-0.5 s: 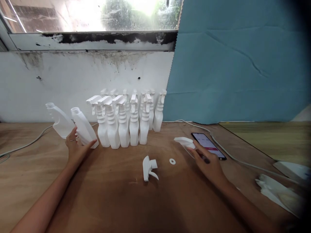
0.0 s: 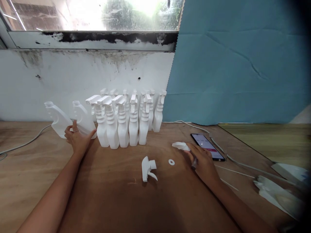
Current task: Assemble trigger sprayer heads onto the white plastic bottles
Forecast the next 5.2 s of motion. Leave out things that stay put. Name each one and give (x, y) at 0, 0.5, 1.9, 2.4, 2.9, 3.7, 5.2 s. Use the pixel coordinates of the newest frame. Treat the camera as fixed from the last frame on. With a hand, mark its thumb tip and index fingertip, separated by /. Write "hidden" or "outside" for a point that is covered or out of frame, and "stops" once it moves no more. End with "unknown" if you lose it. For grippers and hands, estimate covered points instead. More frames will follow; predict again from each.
white plastic bottle: (143, 129) (143, 129) (143, 129) (143, 129) (143, 129) (143, 129) (153, 131)
white trigger sprayer head: (182, 147) (180, 148) (142, 167) (143, 169) (143, 174) (133, 161) (135, 167)
white trigger sprayer head: (147, 100) (147, 100) (147, 100) (147, 100) (147, 100) (147, 100) (163, 103)
dark-handled screwdriver: (194, 162) (196, 167) (169, 194) (170, 196) (179, 188) (183, 192) (170, 118)
white ring gasket: hidden hidden hidden hidden hidden (159, 160) (177, 167)
left hand: (95, 129)/(75, 121) (94, 135)/(85, 133) (143, 159)/(142, 160) (145, 161)/(145, 163) (147, 162)/(147, 169) (136, 156)/(135, 153) (136, 159)/(134, 152)
right hand: (187, 151)/(183, 143) (185, 155)/(184, 145) (162, 185)/(153, 182) (161, 186)/(153, 185) (163, 183)/(160, 187) (167, 176)/(159, 169) (157, 114)/(163, 109)

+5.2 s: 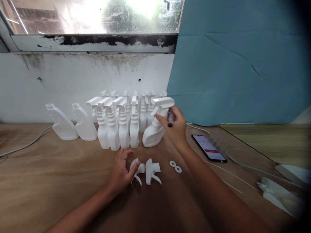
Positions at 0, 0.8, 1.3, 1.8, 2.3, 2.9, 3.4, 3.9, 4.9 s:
white plastic bottle: (154, 133) (169, 188) (100, 154) (69, 140) (54, 132) stops
white trigger sprayer head: (137, 170) (143, 167) stops
white trigger sprayer head: (163, 104) (205, 123) (252, 98) (225, 113) (188, 136) (187, 132) (160, 171) (146, 172) (140, 176)
dark-handled screwdriver: (171, 119) (233, 162) (233, 114) (247, 121) (199, 139) (197, 147) (180, 187) (185, 211) (174, 209)
thin plastic dip tube: hidden hidden (194, 131) (236, 168) (224, 182) (220, 181) (217, 180) stops
left hand: (137, 161)/(135, 154) (155, 224)/(158, 165) unknown
right hand: (158, 115)/(164, 110) (206, 130)/(191, 132) (256, 105)/(236, 102) (220, 113)/(233, 125) (186, 139)/(194, 143) (185, 141)/(183, 141) (166, 179)/(165, 169) (167, 196)/(159, 175) (164, 199)/(156, 196)

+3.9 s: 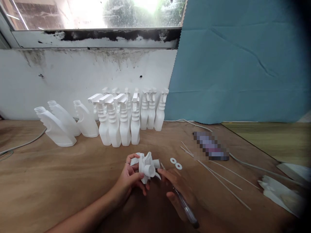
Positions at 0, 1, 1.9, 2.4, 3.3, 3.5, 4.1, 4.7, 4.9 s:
white trigger sprayer head: (146, 168) (141, 172) (141, 170) (140, 169) (131, 161) (130, 162) (131, 167) (131, 160) (131, 160)
dark-handled screwdriver: (185, 206) (173, 203) (173, 198) (177, 208) (196, 177) (195, 171) (169, 163) (190, 170) (190, 169)
white ring gasket: hidden hidden hidden hidden (147, 142) (150, 150) (152, 150) hidden hidden
left hand: (146, 174)/(139, 159) (146, 171)/(145, 166) (140, 164)/(145, 174) (140, 168)/(143, 165) (132, 161)/(131, 154) (132, 162)/(131, 150) (133, 164)/(135, 154) (138, 153)/(137, 141) (143, 149)/(141, 135)
right hand: (167, 192)/(159, 171) (164, 194)/(156, 191) (160, 194)/(152, 186) (164, 188)/(153, 180) (182, 162)/(173, 156) (183, 158)/(173, 153) (161, 159)/(155, 155) (183, 158)/(174, 162) (183, 158)/(174, 162)

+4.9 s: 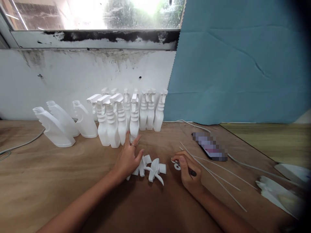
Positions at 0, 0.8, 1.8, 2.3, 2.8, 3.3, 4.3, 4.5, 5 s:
white plastic bottle: (134, 128) (154, 135) (167, 192) (135, 197) (57, 111) (78, 123) (79, 128) stops
white trigger sprayer head: (135, 99) (162, 98) (219, 127) (241, 141) (256, 105) (222, 117) (202, 125) (193, 131) (186, 135)
dark-handled screwdriver: (189, 170) (196, 148) (239, 155) (242, 145) (244, 140) (245, 139) (217, 135) (204, 140) (199, 150)
thin plastic dip tube: hidden hidden hidden (208, 157) (221, 174) (221, 182) (228, 166) (215, 167) (217, 174)
left hand: (142, 149)/(141, 136) (147, 153)/(152, 143) (172, 220)/(182, 182) (119, 181)/(140, 194) (64, 114)/(61, 101) (91, 126)/(64, 118) (92, 133)/(79, 133) (127, 203)/(131, 178) (168, 203)/(171, 196)
right hand: (181, 159)/(173, 162) (186, 141)/(181, 137) (224, 147)/(197, 136) (234, 158)/(218, 139) (261, 110)/(237, 110) (226, 119)/(235, 130) (204, 130)/(203, 127) (194, 135)/(193, 131) (189, 140)/(184, 137)

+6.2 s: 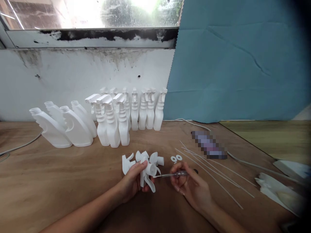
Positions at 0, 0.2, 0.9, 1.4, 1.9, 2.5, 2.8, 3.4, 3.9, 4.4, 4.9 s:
white plastic bottle: (123, 131) (123, 131) (123, 131) (123, 131) (123, 131) (123, 131) (123, 131) (123, 131) (123, 128) (126, 130) (158, 153)
white trigger sprayer head: (147, 172) (147, 171) (147, 173) (145, 175) (147, 173) (149, 172) (159, 188) (159, 199) stops
white trigger sprayer head: (120, 99) (120, 99) (120, 99) (120, 99) (120, 99) (120, 99) (120, 99) (120, 99) (120, 99) (123, 105) (211, 153)
dark-handled screwdriver: (176, 174) (179, 172) (186, 188) (177, 186) (184, 211) (205, 176) (202, 169) (200, 166) (196, 165) (196, 166) (198, 177)
left hand: (147, 160)/(152, 171) (147, 159)/(152, 172) (151, 162)/(151, 171) (149, 160)/(149, 175) (149, 160)/(152, 172) (153, 169)/(151, 168) (158, 200)/(162, 185) (157, 175)/(156, 162) (128, 141)/(128, 126) (130, 146)/(132, 138) (148, 164)/(155, 160)
right hand: (183, 162)/(174, 172) (185, 162)/(178, 170) (181, 184)/(172, 185) (176, 181)/(163, 180) (167, 198)/(155, 184) (193, 160)/(181, 157) (196, 155)/(181, 157) (191, 154)/(178, 158) (188, 153)/(177, 159) (188, 154)/(177, 161) (179, 171)/(181, 165)

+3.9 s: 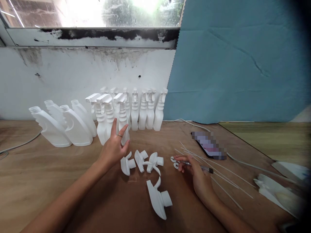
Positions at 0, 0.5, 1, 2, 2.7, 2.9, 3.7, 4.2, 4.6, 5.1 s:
white plastic bottle: (123, 128) (126, 129) (158, 153) (165, 176) (163, 189) (156, 196) (31, 137) (43, 137) stops
white trigger sprayer head: (120, 99) (124, 105) (212, 154) (201, 154) (195, 150) (203, 153) (217, 135) (190, 146) (185, 146) (156, 170)
dark-handled screwdriver: (195, 166) (196, 166) (198, 177) (218, 171) (211, 168) (215, 169) (250, 150) (200, 159) (195, 162) (177, 177)
thin plastic dip tube: hidden hidden hidden hidden hidden hidden (223, 191) (228, 189) (233, 189) (233, 189)
left hand: (128, 141)/(128, 125) (130, 146)/(132, 138) (148, 164)/(155, 160) (161, 203)/(163, 165) (168, 207)/(167, 180) (160, 191)/(164, 194) (48, 145)/(24, 140) (62, 145)/(33, 140) (70, 152)/(60, 148) (155, 181)/(149, 161)
right hand: (188, 154)/(177, 160) (188, 154)/(177, 161) (179, 171)/(181, 166) (197, 161)/(194, 164) (193, 159)/(186, 155) (203, 159)/(190, 154) (221, 138)/(224, 146) (192, 153)/(189, 147) (189, 155)/(186, 144) (165, 178)/(159, 166)

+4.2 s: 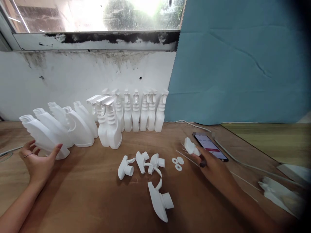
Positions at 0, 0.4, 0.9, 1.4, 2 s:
white trigger sprayer head: (191, 148) (187, 148) (157, 172) (142, 172) (140, 173)
dark-handled screwdriver: (202, 161) (197, 164) (178, 179) (185, 184) (171, 195)
left hand: (64, 146)/(37, 141) (72, 153)/(62, 149) (156, 183)/(150, 162) (139, 166)/(142, 166) (144, 166)/(140, 165)
right hand: (193, 155)/(191, 149) (190, 156)/(187, 146) (166, 179)/(160, 167) (184, 181)/(174, 163) (166, 194)/(159, 188)

